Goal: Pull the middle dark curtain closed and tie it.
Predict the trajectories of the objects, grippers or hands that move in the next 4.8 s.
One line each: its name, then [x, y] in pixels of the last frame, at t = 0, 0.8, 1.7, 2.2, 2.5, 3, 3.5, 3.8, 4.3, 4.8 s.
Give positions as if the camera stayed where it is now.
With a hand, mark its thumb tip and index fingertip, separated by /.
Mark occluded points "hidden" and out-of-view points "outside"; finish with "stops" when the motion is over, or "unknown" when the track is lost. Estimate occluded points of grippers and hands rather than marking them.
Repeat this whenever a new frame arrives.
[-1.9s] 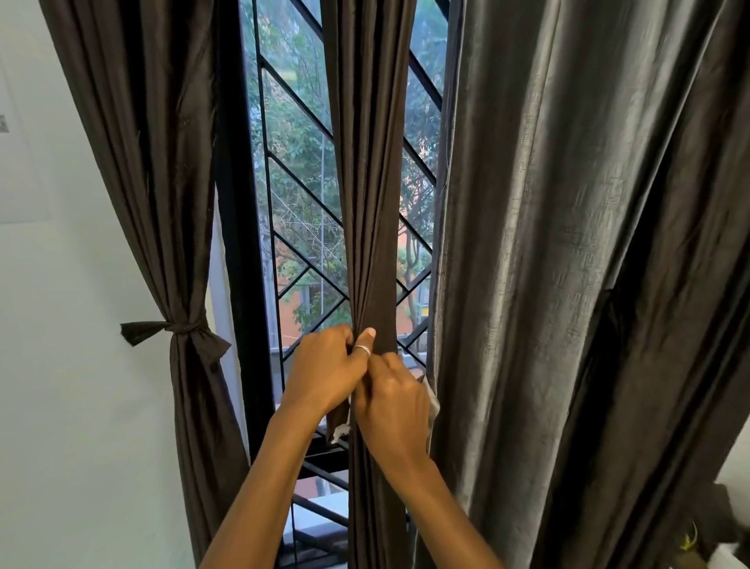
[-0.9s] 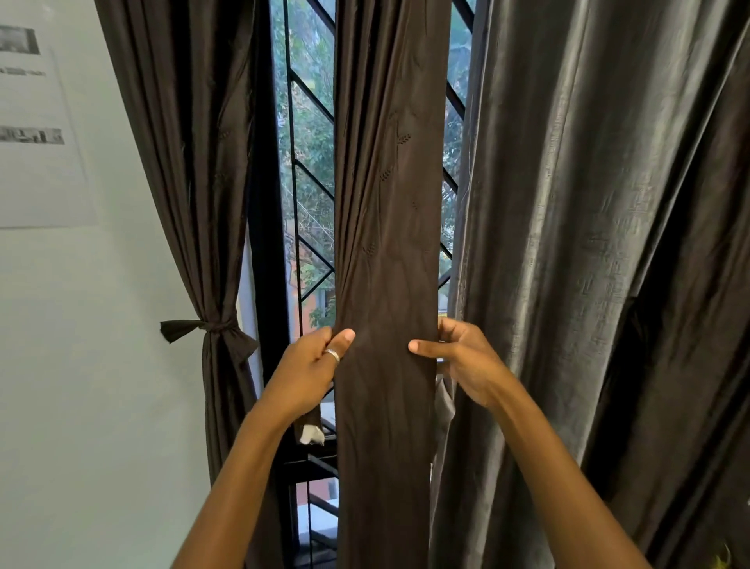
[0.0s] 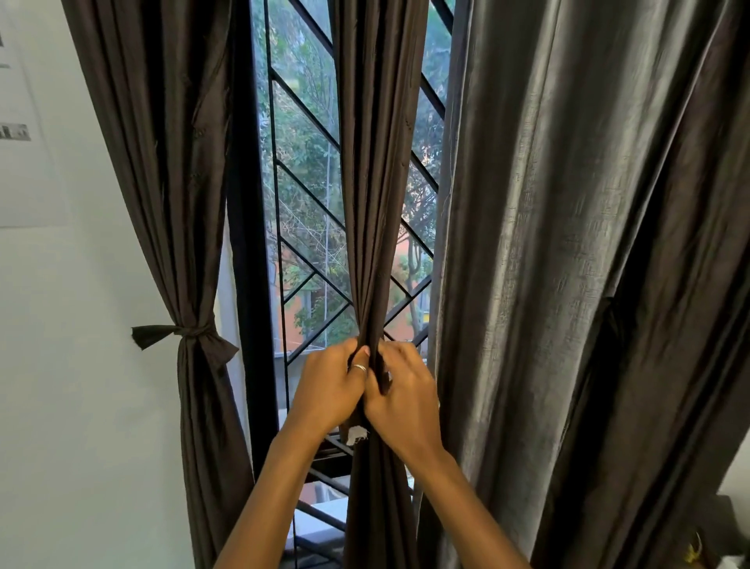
narrow dark brown curtain: [371, 264] [364, 264] [353, 265] [344, 266] [345, 266] [337, 266] [325, 269] [314, 270] [317, 261] [317, 260]
dark brown fabric tieback: [356, 429] [320, 425] [352, 389] [351, 365] [359, 369] [356, 382] [343, 356] [332, 358] [318, 344] [312, 342]
left hand: [365, 348]/[368, 367] [348, 343]/[366, 338] [332, 343]/[344, 334] [336, 330]/[347, 323] [357, 334]/[357, 334] [346, 334]/[346, 346] [339, 332]/[331, 340] [323, 337]/[317, 347] [305, 348]/[312, 353] [310, 359]/[294, 357]
right hand: [368, 363]/[367, 348] [357, 365]/[355, 334] [370, 344]/[378, 340] [350, 379]/[359, 343] [343, 382]/[350, 342] [328, 388]/[350, 335] [336, 412]/[320, 373] [367, 360]/[356, 347] [323, 343]/[326, 329] [315, 324]/[317, 316]

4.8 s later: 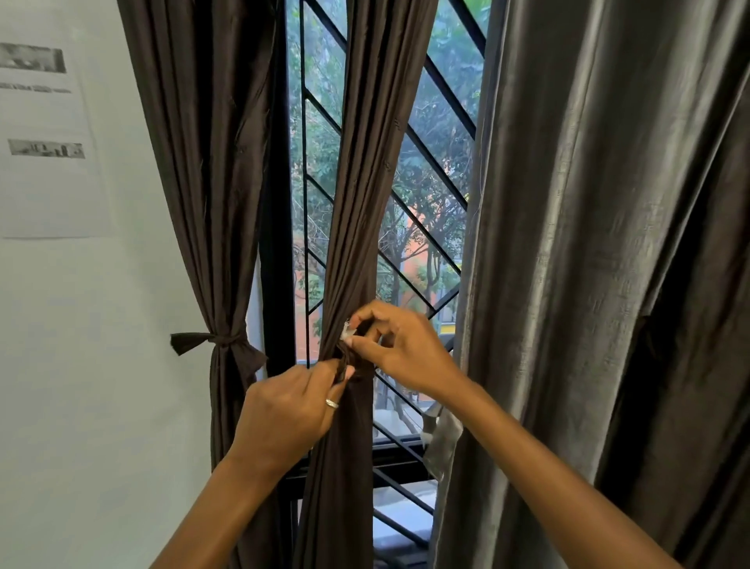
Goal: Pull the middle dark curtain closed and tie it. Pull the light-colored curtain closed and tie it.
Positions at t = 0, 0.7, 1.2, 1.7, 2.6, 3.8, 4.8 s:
narrow dark brown curtain: [352, 275] [366, 278] [357, 278] [366, 281] [371, 280] [387, 303] [387, 303]
dark brown fabric tieback: [346, 355] [369, 374] [368, 367] [374, 370] [376, 369] [387, 342] [387, 342]
light grey fabric tieback: [441, 439] [441, 439] [441, 439] [441, 439] [441, 439] [441, 439] [479, 428]
left hand: [344, 373]/[327, 370] [363, 351]/[346, 364] [359, 341]/[355, 359] [370, 345]/[367, 360] [348, 378]/[337, 370] [387, 383]/[387, 376] [457, 434]/[446, 420]
right hand: [349, 338]/[351, 330] [353, 391]/[373, 368] [371, 379]/[374, 354] [391, 378]/[385, 369] [417, 361]/[416, 370] [442, 391]/[438, 390] [454, 416]/[459, 424]

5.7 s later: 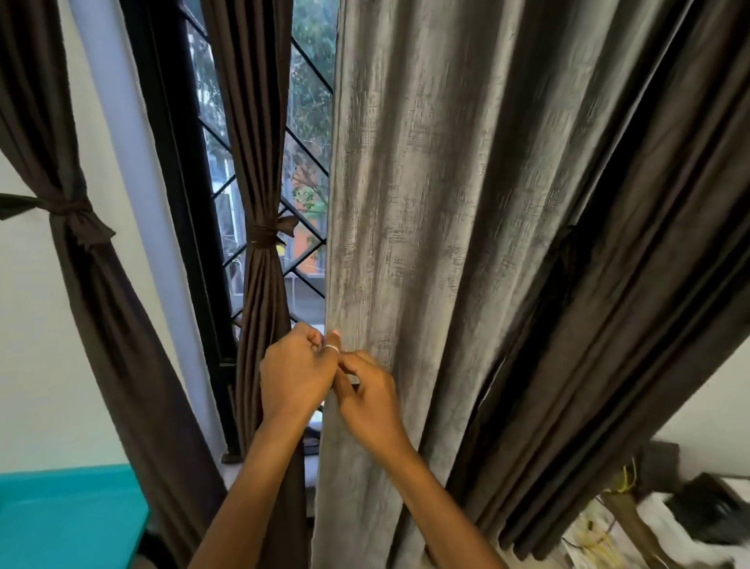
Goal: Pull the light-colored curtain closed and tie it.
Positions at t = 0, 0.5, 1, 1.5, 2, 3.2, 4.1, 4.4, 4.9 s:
light grey textured curtain: [428, 241] [426, 252] [407, 254] [462, 261] [485, 235] [481, 247] [491, 257] [497, 252] [500, 247]
left hand: [334, 329]/[321, 353] [324, 337]/[313, 349] [289, 331]/[279, 344] [370, 351]/[359, 363] [399, 353]/[405, 359] [405, 338]/[389, 365] [416, 341]/[391, 369] [437, 344]/[408, 374] [429, 352]/[435, 364]
right hand: [335, 365]/[321, 368] [433, 339]/[451, 321] [463, 336]/[472, 351] [389, 355]/[389, 366] [409, 358]/[399, 353] [510, 335]/[526, 316] [503, 349]/[520, 376] [459, 349]/[457, 361] [432, 365]/[427, 349]

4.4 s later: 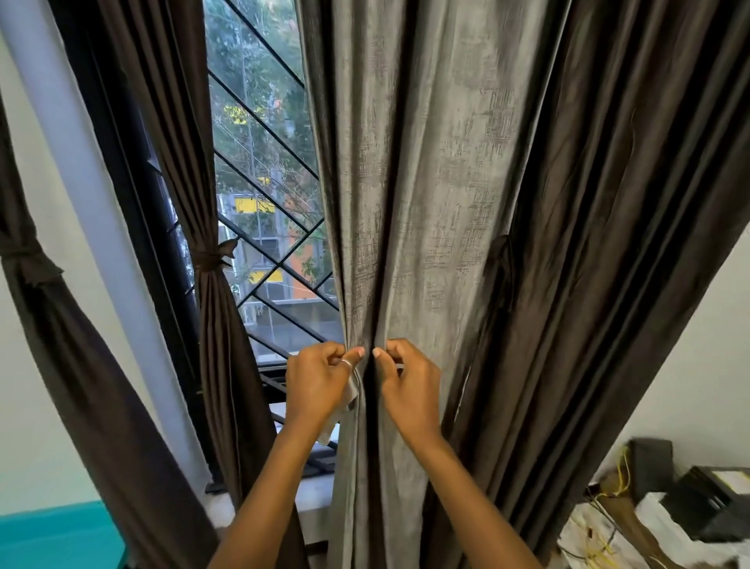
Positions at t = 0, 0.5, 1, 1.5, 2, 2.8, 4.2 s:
light grey textured curtain: [410, 258] [413, 253] [414, 247] [409, 235] [397, 234] [439, 242] [432, 237]
light grey fabric tieback: [337, 413] [334, 418] [329, 415] [323, 412] [303, 407] hidden hidden
left hand: [362, 345]/[337, 375] [356, 353]/[362, 364] [372, 330]/[355, 366] [357, 342]/[325, 375] [336, 348]/[301, 374] [382, 336]/[364, 368] [376, 342]/[358, 369]
right hand: [382, 348]/[380, 359] [360, 365]/[355, 351] [357, 374]/[350, 369] [432, 340]/[430, 323] [449, 307]/[449, 297] [411, 344]/[410, 335] [447, 349]/[460, 331]

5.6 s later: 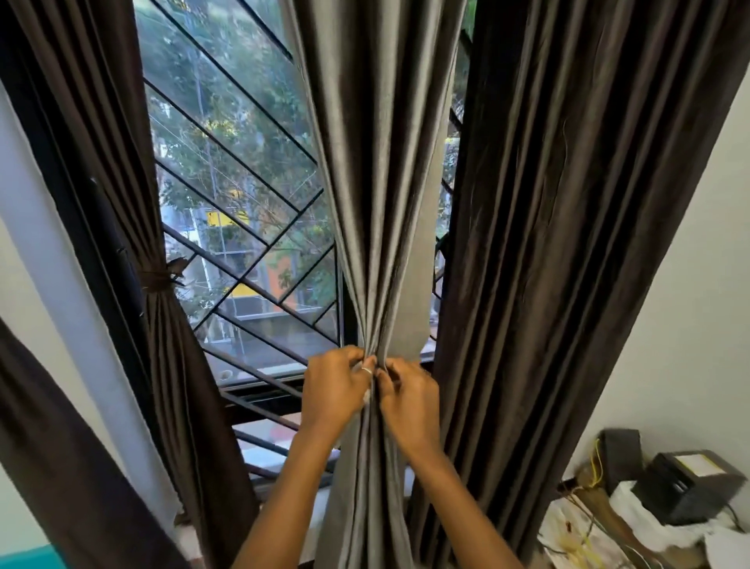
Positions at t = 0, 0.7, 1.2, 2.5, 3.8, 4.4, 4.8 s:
light grey textured curtain: [384, 258] [377, 256] [378, 251] [369, 252] [345, 244] stops
light grey fabric tieback: hidden hidden [326, 440] hidden [300, 444] [301, 440] [323, 430]
left hand: [368, 359]/[350, 382] [379, 349]/[355, 374] [367, 366]/[369, 361] [353, 356]/[342, 375] [361, 373]/[364, 357] [362, 362]/[365, 346] [361, 354]/[338, 351]
right hand: [383, 371]/[381, 379] [361, 392]/[360, 378] [388, 355]/[404, 327] [392, 363]/[394, 360] [360, 380]/[356, 353] [365, 370]/[366, 361] [395, 356]/[389, 362]

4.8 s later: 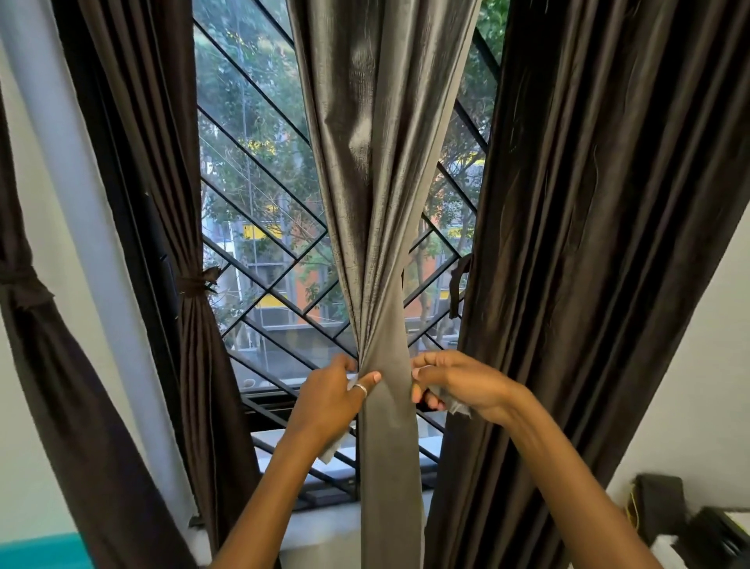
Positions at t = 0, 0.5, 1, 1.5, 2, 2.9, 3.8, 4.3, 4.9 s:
light grey textured curtain: [369, 264] [362, 263] [366, 264] [361, 266] [364, 269] [350, 256] [349, 259] [359, 259] [364, 263]
light grey fabric tieback: [336, 443] [383, 413] [380, 394] [374, 407] [384, 392] [360, 391] [350, 386] [358, 396] [376, 392]
left hand: [378, 371]/[356, 366] [362, 373]/[349, 368] [366, 383]/[354, 371] [373, 378]/[365, 404] [379, 367]/[380, 382] [347, 399]/[350, 401] [338, 380]/[345, 384] [345, 378]/[351, 366] [355, 386]/[354, 373]
right hand: [412, 375]/[406, 381] [406, 382]/[387, 374] [375, 412]/[385, 374] [375, 420]/[374, 386] [362, 452]/[358, 416] [372, 370]/[369, 365] [348, 400]/[350, 377] [338, 421]/[359, 403] [386, 400]/[387, 386]

